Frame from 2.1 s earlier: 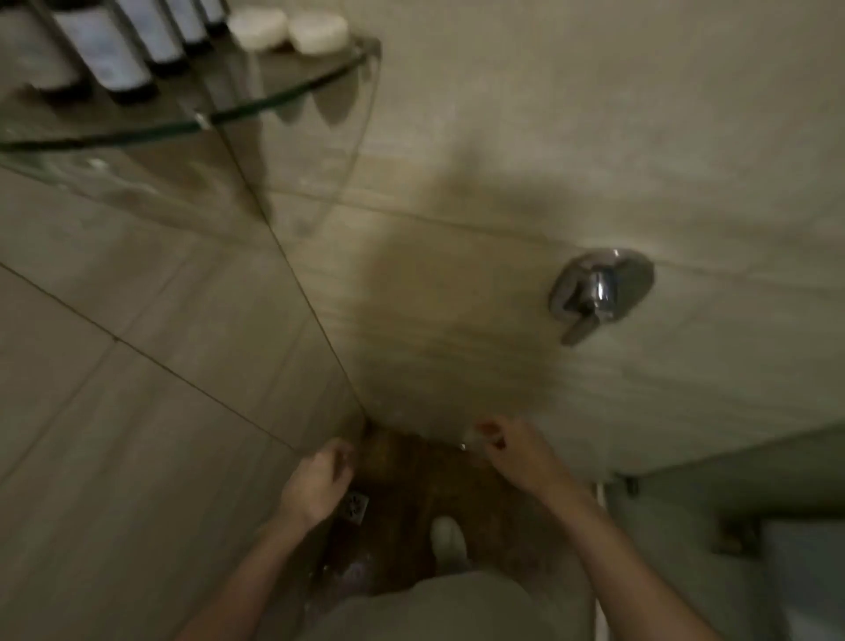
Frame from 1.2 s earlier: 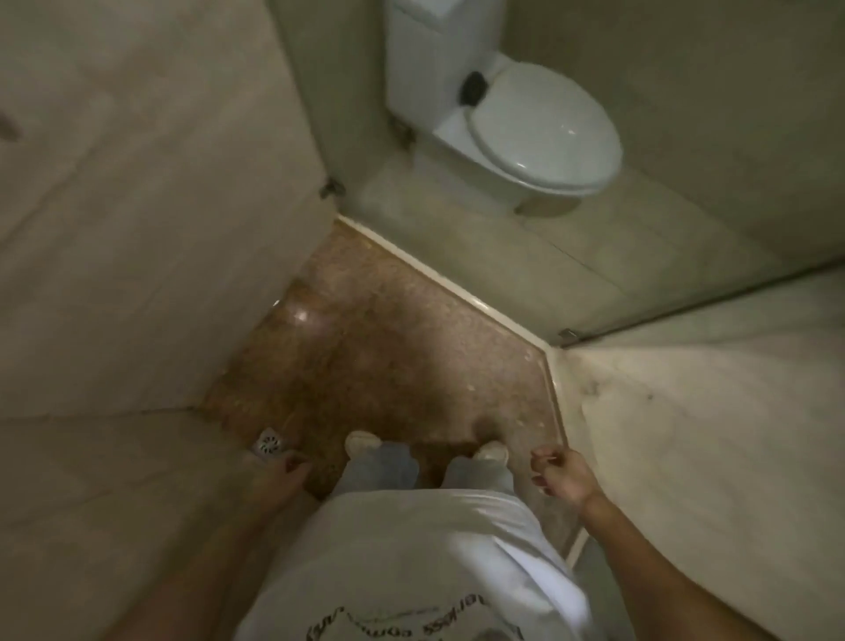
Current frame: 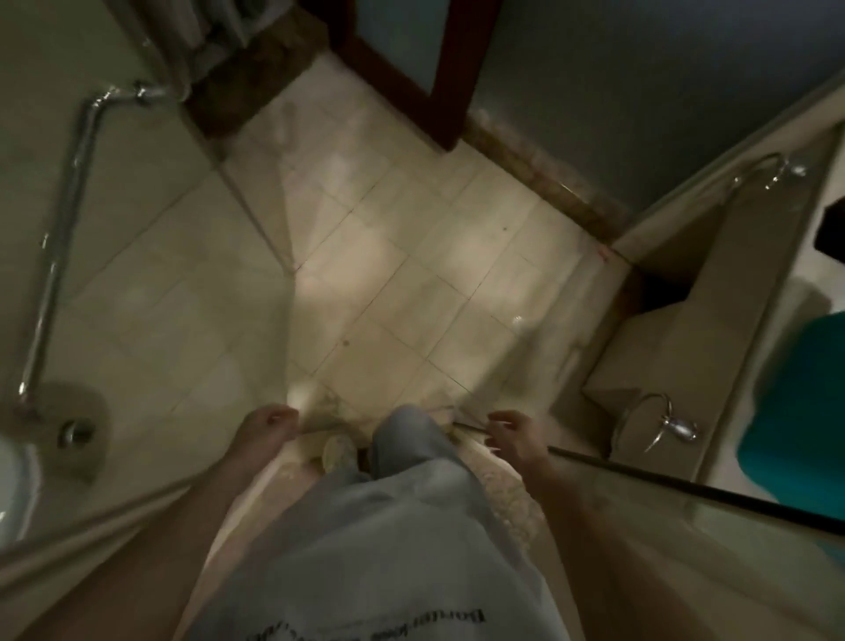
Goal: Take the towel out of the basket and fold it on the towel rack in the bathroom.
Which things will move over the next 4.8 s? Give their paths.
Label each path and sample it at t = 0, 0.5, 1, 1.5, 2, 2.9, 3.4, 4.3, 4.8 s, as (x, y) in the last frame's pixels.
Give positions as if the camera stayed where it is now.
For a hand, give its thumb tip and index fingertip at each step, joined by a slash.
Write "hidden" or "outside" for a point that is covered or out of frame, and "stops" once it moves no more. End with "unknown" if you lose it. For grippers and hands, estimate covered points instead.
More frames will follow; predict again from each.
left hand: (298, 423)/(300, 426) (405, 226)/(406, 231) (445, 172)/(443, 179) (598, 129)/(595, 135) outside outside outside outside unknown
right hand: (484, 425)/(487, 424) (521, 333)/(518, 334) (638, 244)/(632, 247) (708, 257)/(707, 261) (789, 267)/(793, 271) outside outside outside unknown

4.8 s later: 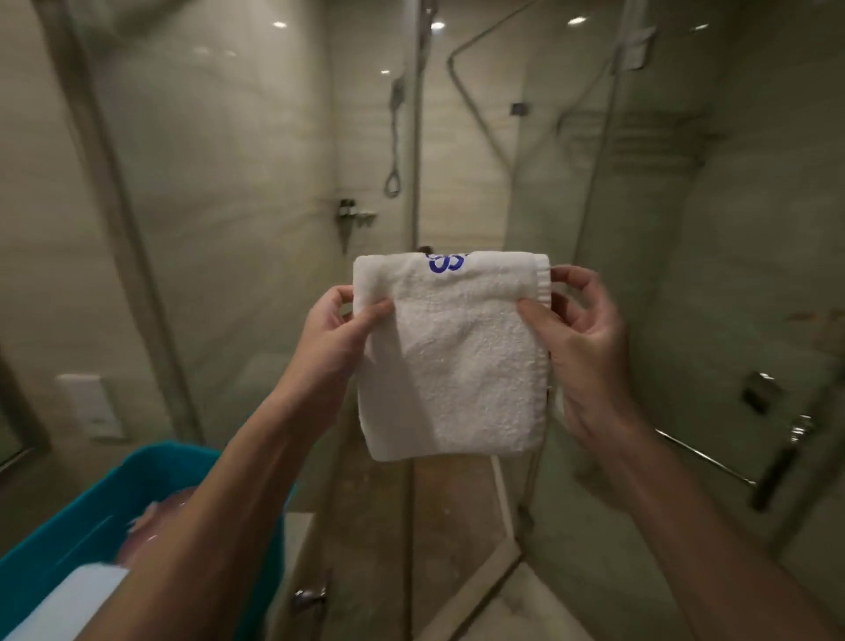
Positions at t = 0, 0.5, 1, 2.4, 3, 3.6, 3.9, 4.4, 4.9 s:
folded white towel with blue logo: (453, 354) (811, 275) outside outside (731, 175) (669, 129) (644, 113) (622, 96) (601, 100)
left hand: (387, 306)/(384, 301) (744, 224)/(729, 219) outside outside (714, 155)/(701, 152) (653, 107)/(648, 104) (630, 90)/(625, 87) (610, 77)/(609, 75) (590, 84)/(585, 85)
right hand: (517, 301)/(540, 276) outside outside outside (751, 164)/(763, 134) (685, 120)/(698, 95) (662, 102)/(673, 79) (641, 87)/(652, 64) (620, 91)/(622, 73)

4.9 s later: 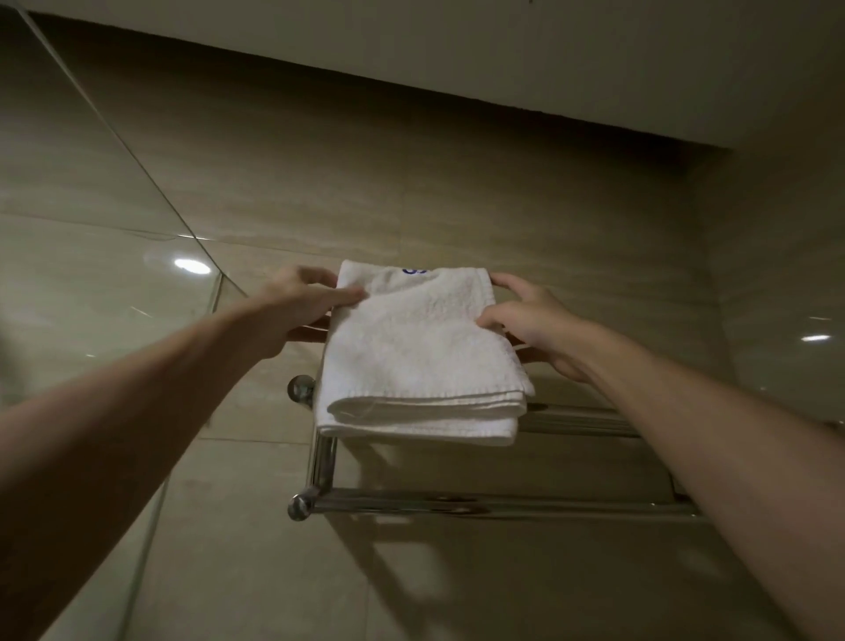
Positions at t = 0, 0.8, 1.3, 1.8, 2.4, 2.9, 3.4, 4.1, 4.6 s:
folded white towel with blue logo: (420, 350) (413, 373) (406, 378) hidden hidden hidden hidden hidden hidden
left hand: (368, 294)/(358, 302) (375, 343)/(373, 361) (322, 351)/(348, 365) outside unknown
right hand: (483, 325)/(477, 276) (438, 354)/(433, 359) (466, 379)/(461, 376) outside unknown

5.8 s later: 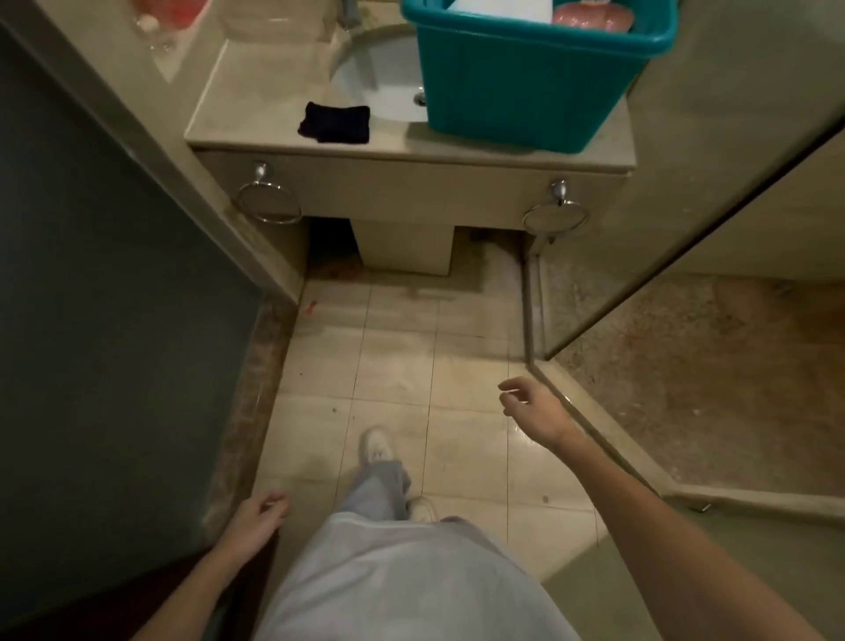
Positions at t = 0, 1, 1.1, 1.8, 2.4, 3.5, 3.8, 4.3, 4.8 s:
plain folded white towel: (502, 8) (502, 8) (502, 8) (499, 30) (502, 21) outside outside outside outside
left hand: (285, 507)/(290, 506) outside outside outside outside outside outside outside outside
right hand: (505, 398)/(498, 392) outside outside outside outside outside outside outside outside

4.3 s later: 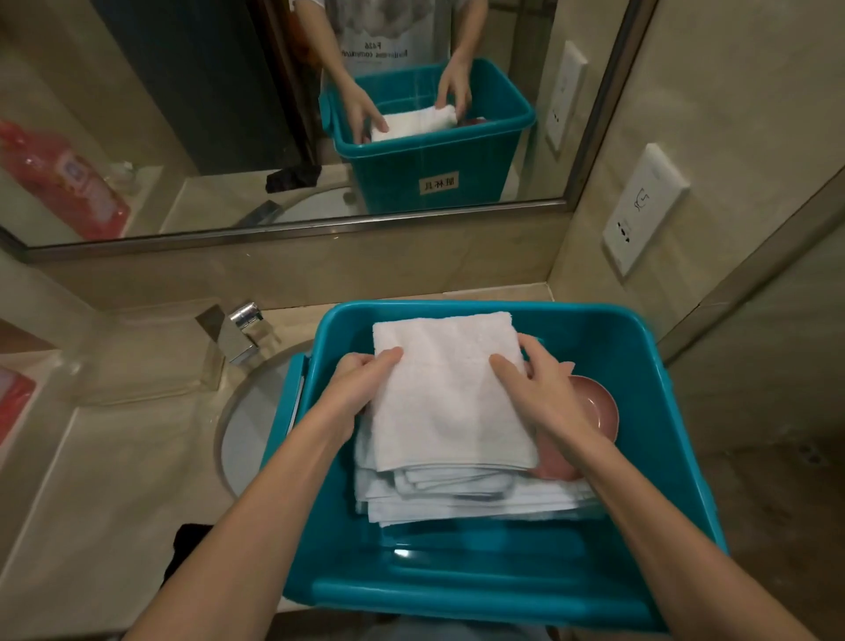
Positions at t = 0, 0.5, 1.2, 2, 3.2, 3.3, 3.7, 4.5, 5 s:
plain folded white towel: (449, 394) (430, 349) (519, 429) hidden hidden hidden hidden hidden hidden
left hand: (403, 348)/(399, 368) (375, 342)/(368, 314) (460, 342)/(472, 303) unknown
right hand: (496, 356)/(495, 341) (490, 333)/(501, 304) (640, 510)/(703, 461) unknown

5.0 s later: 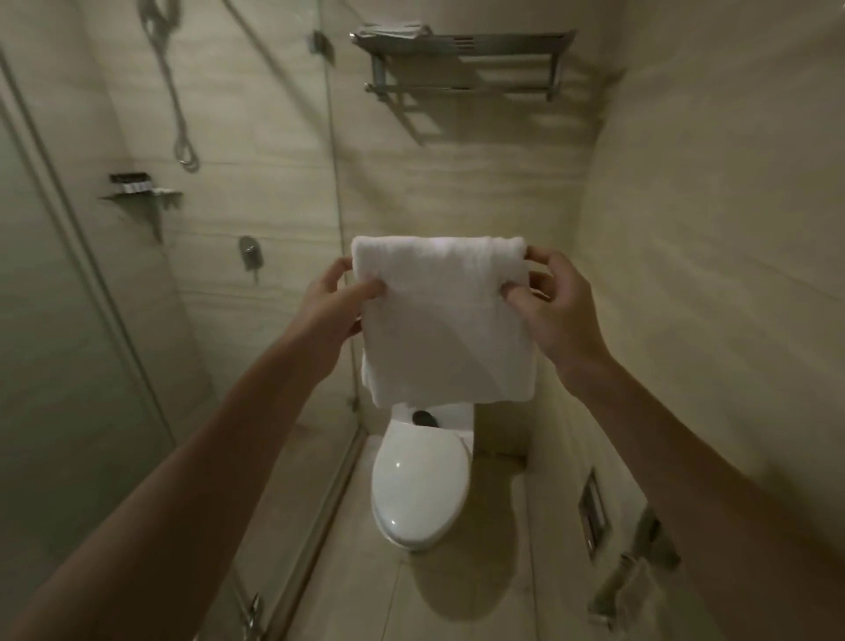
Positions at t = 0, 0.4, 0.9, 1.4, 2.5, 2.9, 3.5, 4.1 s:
plain folded white towel: (445, 320) (400, 251) (374, 151) (376, 81) outside outside (395, 18) (401, 21)
left hand: (382, 288)/(380, 267) (356, 229)/(352, 211) (337, 126)/(333, 113) (341, 54)/(341, 40) outside unknown
right hand: (510, 281)/(516, 250) (443, 226)/(444, 198) (409, 125)/(412, 104) (404, 55)/(408, 32) outside unknown

